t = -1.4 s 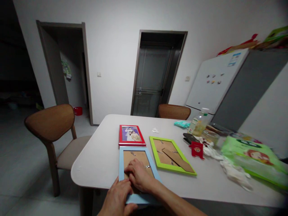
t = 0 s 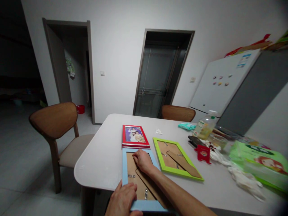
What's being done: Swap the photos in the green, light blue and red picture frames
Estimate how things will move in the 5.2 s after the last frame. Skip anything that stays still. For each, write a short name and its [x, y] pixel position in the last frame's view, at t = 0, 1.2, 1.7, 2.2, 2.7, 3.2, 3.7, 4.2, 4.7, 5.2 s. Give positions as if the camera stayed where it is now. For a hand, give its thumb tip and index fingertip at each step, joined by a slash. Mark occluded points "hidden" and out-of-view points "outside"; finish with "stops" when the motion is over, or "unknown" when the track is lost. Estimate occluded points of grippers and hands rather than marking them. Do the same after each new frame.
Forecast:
light blue picture frame: [142, 176] [145, 175] [146, 167] [141, 167] [137, 166] [138, 173] [138, 172] [137, 167] stops
brown backing board with stand: [142, 176] [145, 175] [146, 167] hidden hidden hidden hidden hidden hidden hidden
pink portrait photo: hidden hidden hidden hidden [137, 165] [138, 173] [137, 171] [136, 166] stops
left hand: [140, 215]/[139, 200] [139, 213]/[142, 196] [135, 199]/[138, 187] unknown
right hand: [135, 156]/[134, 158] [138, 151]/[139, 154] [170, 166]/[161, 164] unknown

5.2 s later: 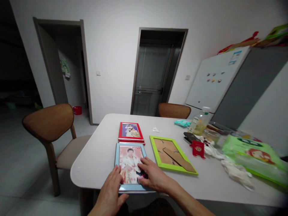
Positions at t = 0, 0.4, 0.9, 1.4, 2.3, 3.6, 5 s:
left hand: [122, 195]/[125, 180] [122, 195]/[125, 173] [122, 195]/[125, 172] [123, 196]/[126, 177] [122, 196]/[124, 173] [122, 195]/[126, 179] [121, 176]/[115, 160]
right hand: [140, 182]/[138, 170] [138, 176]/[136, 170] [144, 174]/[140, 169] [141, 181]/[139, 169] [141, 169]/[138, 166] [138, 181]/[136, 168] [150, 161]/[151, 150]

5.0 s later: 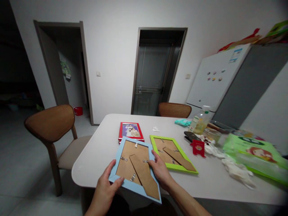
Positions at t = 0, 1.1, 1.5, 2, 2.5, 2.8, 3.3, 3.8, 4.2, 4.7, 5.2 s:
light blue picture frame: [135, 166] [137, 164] [137, 165] [138, 165] [138, 165] [137, 165] [137, 164] [141, 169] [139, 165] [141, 166] [140, 163]
brown backing board with stand: [135, 166] [137, 164] [137, 165] [138, 165] [138, 165] [137, 165] [137, 164] [137, 158] [109, 160] [105, 165] [100, 165]
cream printed paper insert: hidden hidden hidden hidden hidden hidden hidden hidden [138, 165] [140, 165] [133, 154]
left hand: [121, 175]/[115, 159] [127, 193]/[128, 185] [126, 193]/[127, 186] [126, 190]/[127, 186] [127, 192]/[127, 186] [126, 193]/[127, 186] [126, 193]/[127, 184] [127, 170]/[125, 160] [101, 161]/[101, 162] [94, 164]/[91, 155] [132, 171]/[137, 157]
right hand: [149, 159]/[151, 149] [140, 182]/[133, 180] [131, 171]/[128, 165] [136, 159]/[134, 159] [146, 156]/[144, 159] [135, 150]/[135, 150] [136, 169]/[136, 162] [137, 160]/[135, 154] [151, 165]/[150, 157] [156, 165]/[155, 152] [148, 159]/[153, 145]

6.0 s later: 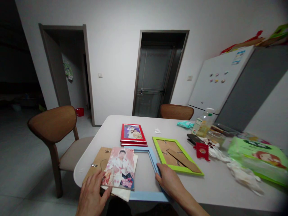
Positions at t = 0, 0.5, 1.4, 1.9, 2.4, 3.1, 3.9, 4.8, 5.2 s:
brown backing board with stand: [102, 167] [102, 167] [102, 167] [102, 167] [102, 167] [102, 167] [106, 166] [143, 169] [140, 169]
pink portrait photo: [120, 168] [120, 166] [118, 163] hidden hidden hidden hidden hidden hidden
cream printed paper insert: [122, 181] [121, 178] [136, 166] [149, 168] [142, 170] [141, 169] [142, 168] hidden hidden
left hand: [109, 186]/[107, 173] [114, 191]/[124, 173] [125, 167]/[123, 162] [134, 195]/[135, 177] [136, 202]/[136, 188] [137, 202]/[137, 185] [96, 188]/[99, 172] [141, 199]/[141, 184] [135, 201]/[138, 183]

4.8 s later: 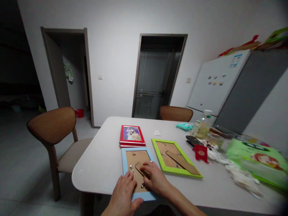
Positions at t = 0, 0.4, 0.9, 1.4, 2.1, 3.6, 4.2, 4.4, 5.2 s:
left hand: [139, 201]/[139, 186] [133, 203]/[136, 184] [130, 200]/[133, 183] [130, 201]/[132, 179] [128, 202]/[131, 189] [128, 204]/[132, 184] [128, 204]/[132, 186] [128, 205]/[132, 189] [128, 203]/[132, 180]
right hand: [147, 177]/[140, 172] [140, 183]/[137, 185] [141, 205]/[134, 189] [141, 203]/[139, 195] [145, 166]/[146, 171] [128, 170]/[126, 172] [130, 164]/[131, 165] [131, 165]/[131, 166] [132, 166]/[132, 166]

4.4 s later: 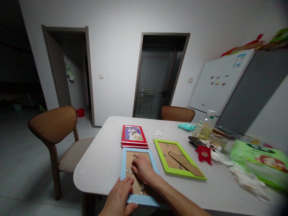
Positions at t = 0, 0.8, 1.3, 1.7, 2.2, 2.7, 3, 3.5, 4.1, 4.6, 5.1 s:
left hand: [131, 208]/[135, 191] [131, 205]/[135, 182] [130, 205]/[135, 183] [131, 206]/[136, 185] [133, 211]/[137, 191] [133, 209]/[138, 188] [134, 214]/[139, 196] [135, 214]/[139, 189] [137, 213]/[140, 195] outside/[141, 196] [137, 209]/[141, 191]
right hand: [133, 165]/[133, 166] [134, 167]/[135, 167] [135, 167]/[135, 168] [136, 169]/[136, 167] [151, 169]/[150, 163] [140, 161]/[139, 160] [136, 155]/[137, 156] [135, 153]/[138, 153] [135, 155]/[137, 155] [135, 153]/[138, 154] [143, 157]/[141, 159]

